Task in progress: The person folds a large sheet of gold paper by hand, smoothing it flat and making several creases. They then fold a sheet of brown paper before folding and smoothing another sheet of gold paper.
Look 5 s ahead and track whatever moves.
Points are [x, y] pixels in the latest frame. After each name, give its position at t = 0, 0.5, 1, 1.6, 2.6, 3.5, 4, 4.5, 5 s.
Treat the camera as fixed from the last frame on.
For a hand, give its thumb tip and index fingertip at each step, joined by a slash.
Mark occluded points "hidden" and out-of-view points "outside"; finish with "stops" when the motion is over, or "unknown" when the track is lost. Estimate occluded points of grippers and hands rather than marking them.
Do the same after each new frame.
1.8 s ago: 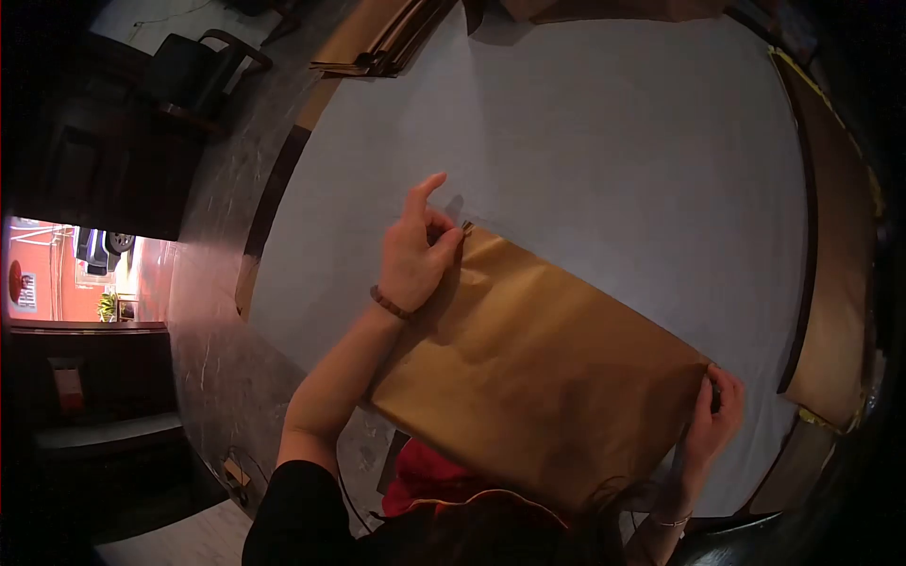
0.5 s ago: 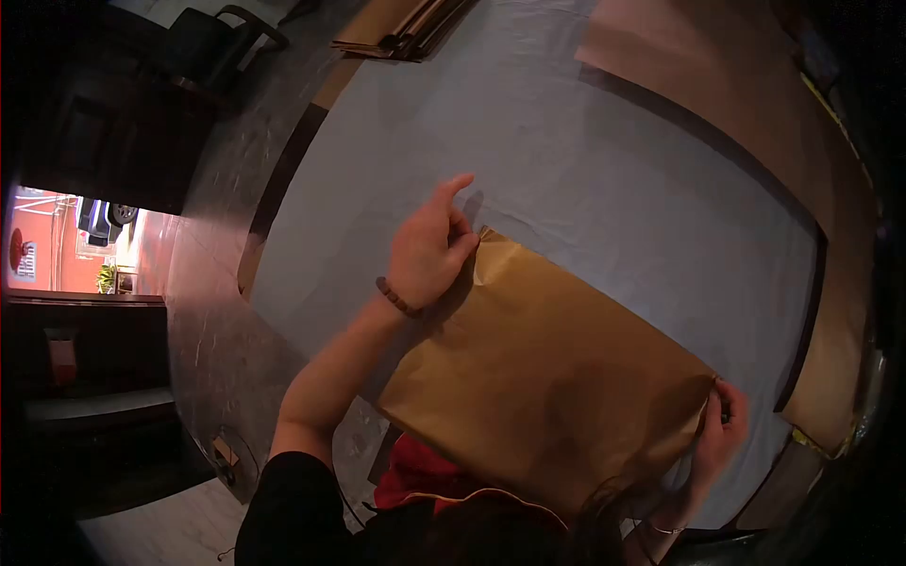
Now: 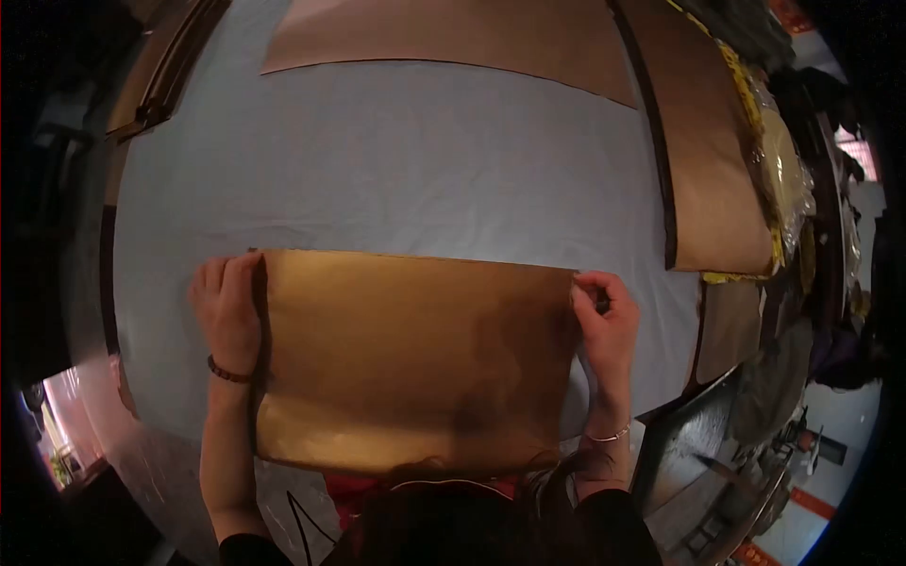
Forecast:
large folded sheet of gold paper: [415, 361] [434, 363] [436, 367] [428, 371] [380, 408] [352, 416] [351, 414] [358, 400] [382, 378]
left hand: [249, 269]/[255, 256] [252, 269]/[258, 250] [254, 272]/[262, 252] [304, 299]/[292, 256] [329, 341]/[306, 272] [268, 461]/[250, 426] [278, 459]/[252, 443] [324, 420]/[270, 371] [317, 319]/[271, 267]
right hand: [581, 289]/[581, 281] [580, 287]/[594, 277] [584, 285]/[592, 284] [584, 288]/[579, 281] [332, 408]/[300, 325] [339, 393]/[308, 329] [340, 401]/[306, 332] [339, 403]/[301, 338] [337, 406]/[309, 336]

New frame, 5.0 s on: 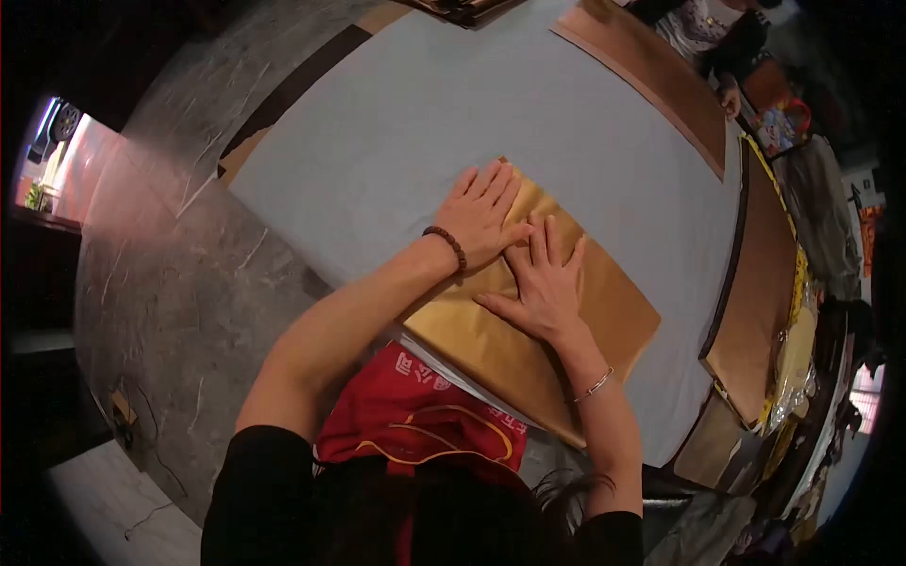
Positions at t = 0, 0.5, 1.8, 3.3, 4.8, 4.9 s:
large folded sheet of gold paper: [535, 294] [535, 311] [538, 307] [531, 289] [530, 247] [530, 248]
left hand: [523, 227]/[513, 175] [517, 221]/[519, 179] [519, 222]/[517, 175] [503, 198]/[477, 185] [448, 276]/[449, 218] [441, 267]/[445, 216]
right hand: [480, 297]/[505, 234] [543, 275]/[582, 244] [456, 336]/[493, 289] [456, 334]/[490, 287] [452, 300]/[483, 254] [413, 300]/[450, 247]

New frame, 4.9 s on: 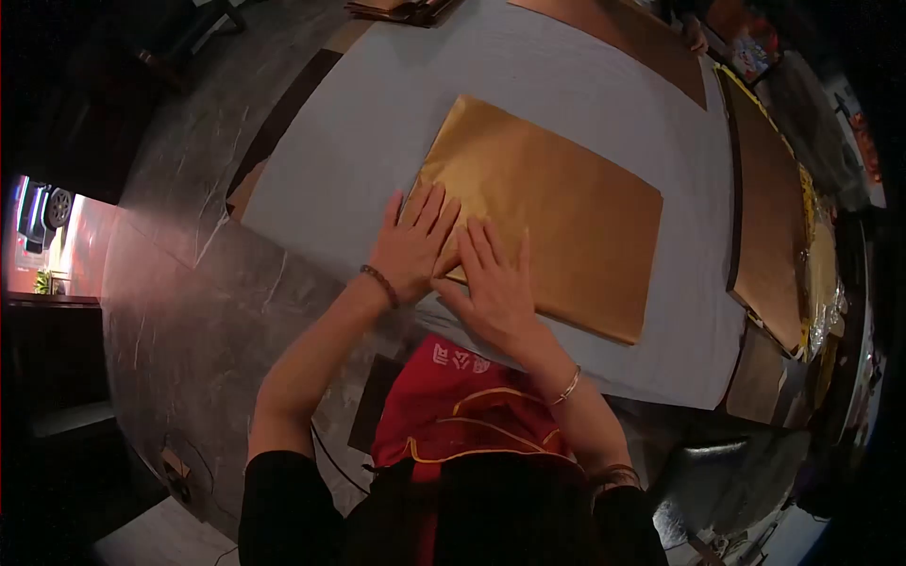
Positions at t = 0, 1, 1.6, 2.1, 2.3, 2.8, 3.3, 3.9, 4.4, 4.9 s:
large folded sheet of gold paper: [538, 215] [542, 221] [542, 221] [544, 221] [547, 222] [575, 269] [617, 273] [621, 277] [620, 280] [615, 267]
left hand: [457, 249]/[450, 201] [455, 250]/[451, 200] [452, 251]/[461, 207] [438, 235]/[432, 188] [428, 236]/[419, 194] [487, 274]/[481, 247] [626, 368]/[632, 368] [585, 371]/[594, 358] [521, 341]/[523, 331] [527, 357]/[528, 357]
right hand: [436, 284]/[461, 227] [600, 351]/[637, 319] [574, 361]/[593, 325] [617, 346]/[646, 320] [631, 337]/[652, 315] [698, 308]/[702, 292] [678, 401]/[695, 387] [644, 390]/[655, 378] [604, 397]/[605, 380] [598, 364]/[588, 353]

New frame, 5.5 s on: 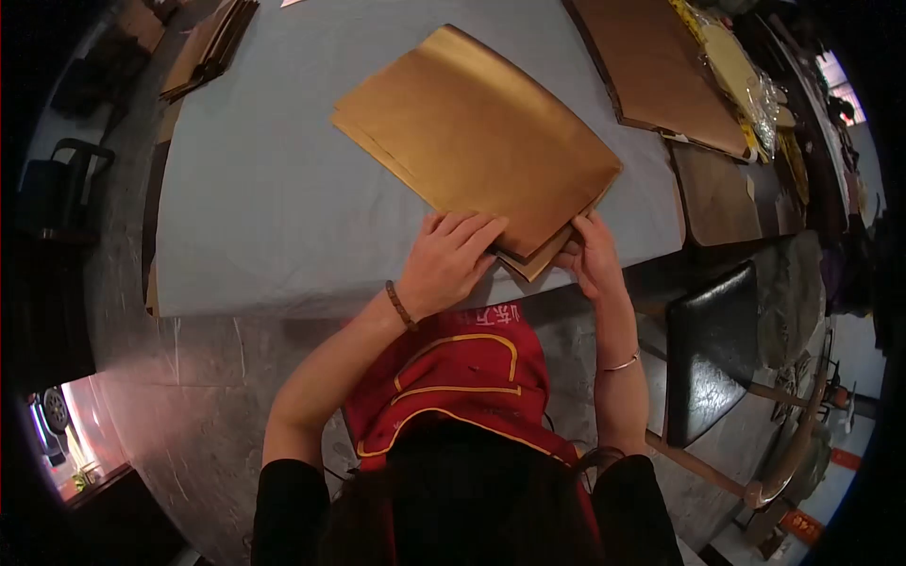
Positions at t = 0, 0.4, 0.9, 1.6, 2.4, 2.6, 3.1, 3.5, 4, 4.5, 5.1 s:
large folded sheet of gold paper: [478, 147] [487, 136] [447, 141] [386, 162] [379, 175] [382, 162] [385, 162] [385, 162] [389, 162] stops
left hand: [485, 260]/[501, 221] [522, 255]/[542, 209] [486, 221]/[503, 198] [468, 159]/[467, 155] [455, 70]/[452, 64] [482, 154]/[501, 134] [469, 174]/[490, 150] [475, 189]/[485, 165] [488, 219]/[499, 193] [496, 215]/[514, 189] [493, 218]/[512, 189]
right hand: [570, 210]/[561, 204] [564, 206]/[583, 173] [540, 195]/[545, 153] [527, 209]/[517, 198] [522, 209]/[513, 194] [522, 213]/[512, 199] [516, 223]/[523, 200] [516, 222]/[515, 201] [524, 226]/[523, 206] [530, 250]/[529, 230] [530, 249]/[530, 232]

